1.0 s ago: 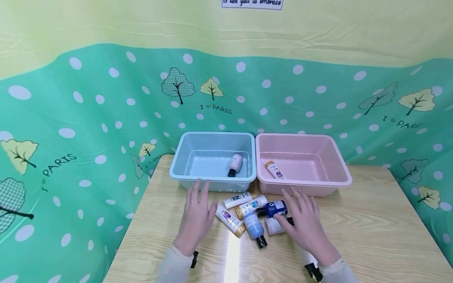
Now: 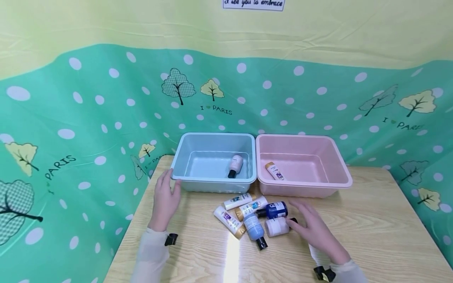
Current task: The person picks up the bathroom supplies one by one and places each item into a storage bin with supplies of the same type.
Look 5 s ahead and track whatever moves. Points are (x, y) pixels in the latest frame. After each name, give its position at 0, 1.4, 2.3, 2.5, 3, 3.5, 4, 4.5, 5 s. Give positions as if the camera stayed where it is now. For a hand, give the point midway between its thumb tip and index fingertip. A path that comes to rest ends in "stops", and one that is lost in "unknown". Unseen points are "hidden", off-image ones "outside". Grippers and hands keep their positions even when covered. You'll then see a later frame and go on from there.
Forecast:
pale pink bottle with black cap: (280, 226) (281, 228) (281, 211) (280, 204) (263, 166) (235, 138) (218, 139) (221, 155) (201, 170)
right hand: (287, 212) (290, 224) (296, 209) (294, 201) (277, 163) (248, 133) (228, 133) (226, 142) (226, 137)

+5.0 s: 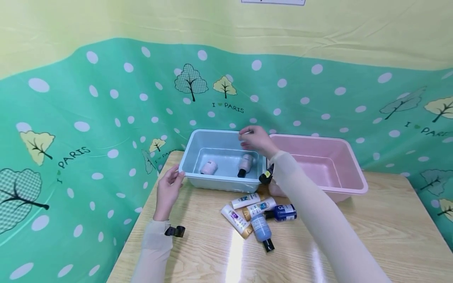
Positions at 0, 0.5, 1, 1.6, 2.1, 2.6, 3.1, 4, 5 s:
dark blue bottle with black cap: (282, 212) (282, 212) (282, 212) (282, 212) (282, 212) (283, 213) (283, 213) (284, 213) (277, 190)
right hand: (237, 136) (251, 141) (281, 164) (304, 199) (297, 207) (290, 208) (290, 210) (295, 210) (290, 187)

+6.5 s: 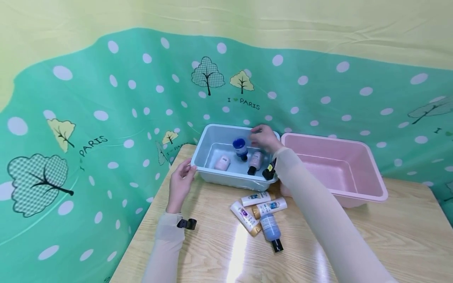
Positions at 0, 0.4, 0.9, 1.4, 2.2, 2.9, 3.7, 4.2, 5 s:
dark blue bottle with black cap: (241, 148) (222, 154) stops
light blue bottle with black cap: (271, 230) (271, 230) (271, 230) (271, 230) (271, 231) (272, 230) (275, 218) (274, 181) (252, 129)
right hand: (248, 135) (249, 131) (265, 160) (278, 202) (267, 222) (268, 220) (276, 207) (274, 167) (253, 119)

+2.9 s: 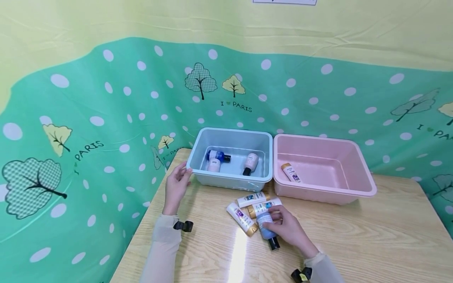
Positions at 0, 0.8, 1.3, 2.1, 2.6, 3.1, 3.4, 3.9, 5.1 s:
light blue bottle with black cap: (268, 229) (270, 216) (267, 179) (245, 130) (243, 143) (238, 165) stops
right hand: (264, 218) (271, 205) (267, 166) (245, 120) (241, 134) (240, 130) (241, 130) (252, 155) (251, 218)

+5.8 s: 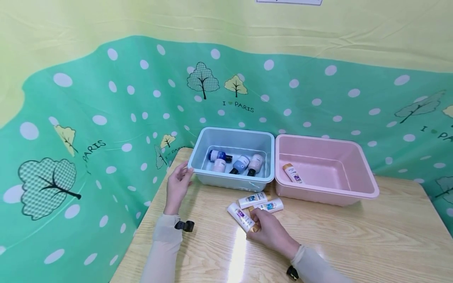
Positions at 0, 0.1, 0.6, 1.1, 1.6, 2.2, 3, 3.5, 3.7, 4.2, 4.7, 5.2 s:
white shampoo bottle with purple label and gold cap: (243, 218) (243, 218) (242, 218) (243, 218) (242, 220) (244, 221) (244, 221) (244, 221) (243, 221) (243, 221) (247, 220) (254, 215)
left hand: (187, 165) (187, 165) (186, 165) (187, 165) (186, 166) (202, 187) (230, 211) (231, 212) (230, 214) (230, 217) (232, 217) (236, 206)
right hand: (246, 227) (247, 227) (247, 228) (248, 227) (249, 226) (298, 203) (374, 188) stops

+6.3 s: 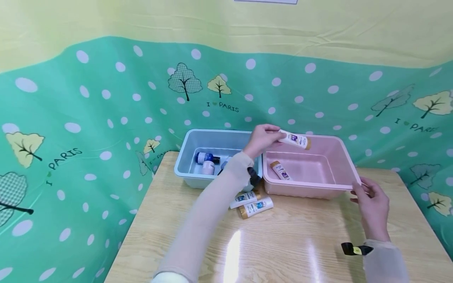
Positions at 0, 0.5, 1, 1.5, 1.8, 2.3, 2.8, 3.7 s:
white shampoo bottle with purple label and gold cap: (294, 140) (290, 150) (276, 172) stops
left hand: (282, 133) (284, 141) (279, 137) (252, 165) (241, 183) (232, 199) (231, 203) (232, 205)

